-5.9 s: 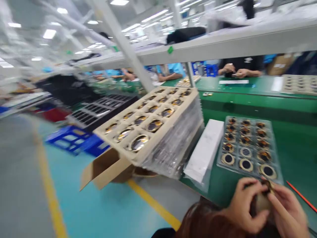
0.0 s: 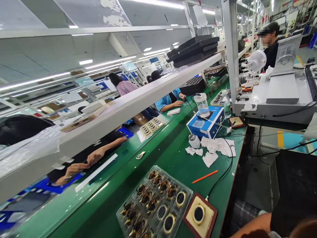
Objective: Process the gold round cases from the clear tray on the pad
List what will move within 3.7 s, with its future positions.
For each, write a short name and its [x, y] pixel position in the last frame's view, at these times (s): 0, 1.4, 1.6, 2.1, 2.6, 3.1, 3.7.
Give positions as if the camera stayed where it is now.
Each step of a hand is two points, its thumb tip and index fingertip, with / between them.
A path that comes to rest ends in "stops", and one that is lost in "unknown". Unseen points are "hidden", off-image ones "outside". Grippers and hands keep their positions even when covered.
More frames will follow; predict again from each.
orange stick tool: [205, 177] [194, 179] outside outside outside [214, 192] [213, 199]
right hand: outside/[177, 233] [197, 182]/[197, 184] outside unknown

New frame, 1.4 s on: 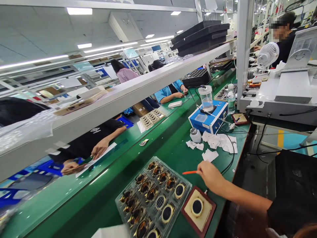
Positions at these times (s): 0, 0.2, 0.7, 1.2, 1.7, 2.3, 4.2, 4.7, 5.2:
orange stick tool: [194, 172] [179, 234] outside outside [214, 186] [213, 192] [220, 195] [200, 183] [203, 183]
right hand: [198, 175]/[197, 177] [181, 236]/[179, 235] unknown

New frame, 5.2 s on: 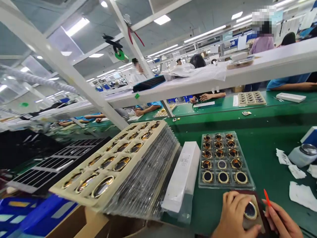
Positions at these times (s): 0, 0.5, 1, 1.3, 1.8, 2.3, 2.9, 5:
gold round case: [250, 210] [249, 207] [224, 169] [223, 167] [221, 161] hidden hidden [223, 163]
gold round case: [237, 163] [237, 163] [237, 163] [237, 163] [237, 163] [237, 163] [240, 161] [264, 200]
orange stick tool: [268, 200] [273, 202] [273, 201] [272, 201] [273, 201] [272, 201] [273, 196] [269, 187]
left hand: [262, 231]/[252, 199] [255, 220]/[252, 200] [215, 163]/[227, 164] [217, 164]/[226, 162] [223, 166]/[222, 155] [236, 170]/[236, 163] [240, 161]/[241, 160] outside/[244, 223]
right hand: [268, 210]/[261, 202] [276, 209]/[267, 203] [277, 208]/[266, 202] [276, 209]/[266, 202] [276, 207]/[266, 202] [275, 206]/[266, 201] [278, 205]/[267, 195] [266, 200]/[267, 194]

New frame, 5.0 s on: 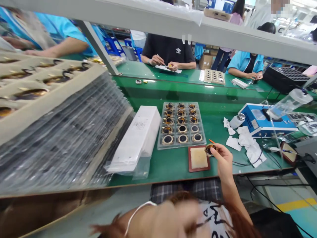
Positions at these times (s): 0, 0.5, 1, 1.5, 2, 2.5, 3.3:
gold round case: [210, 150] [207, 154] [207, 157] [203, 161] [200, 161] [198, 161] [205, 154]
orange stick tool: [214, 143] [221, 147] stops
right hand: [211, 149]/[212, 146] [208, 153]/[209, 150] [208, 157]/[209, 154] [202, 161]/[204, 157] [204, 165]/[202, 154] [202, 166]/[199, 153] [203, 159]/[205, 151]

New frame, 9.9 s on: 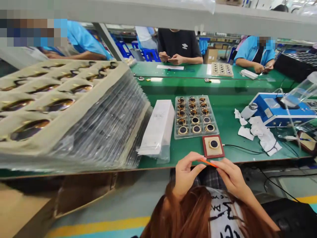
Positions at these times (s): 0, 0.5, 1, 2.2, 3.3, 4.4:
orange stick tool: [210, 163] [214, 167] [219, 176] [223, 145] [222, 167] [226, 164]
white tissue: [246, 133] [246, 133] [246, 133] [215, 145] [209, 172] [208, 161]
left hand: [205, 164]/[205, 159] [208, 168]/[209, 168] [216, 182]/[211, 184] [223, 144]/[219, 139] [217, 168]/[208, 169] [206, 159]/[202, 159]
right hand: [219, 169]/[211, 162] [226, 170]/[217, 166] [232, 173]/[222, 173] [224, 146]/[221, 143] [231, 165]/[222, 163] [238, 166]/[234, 155]

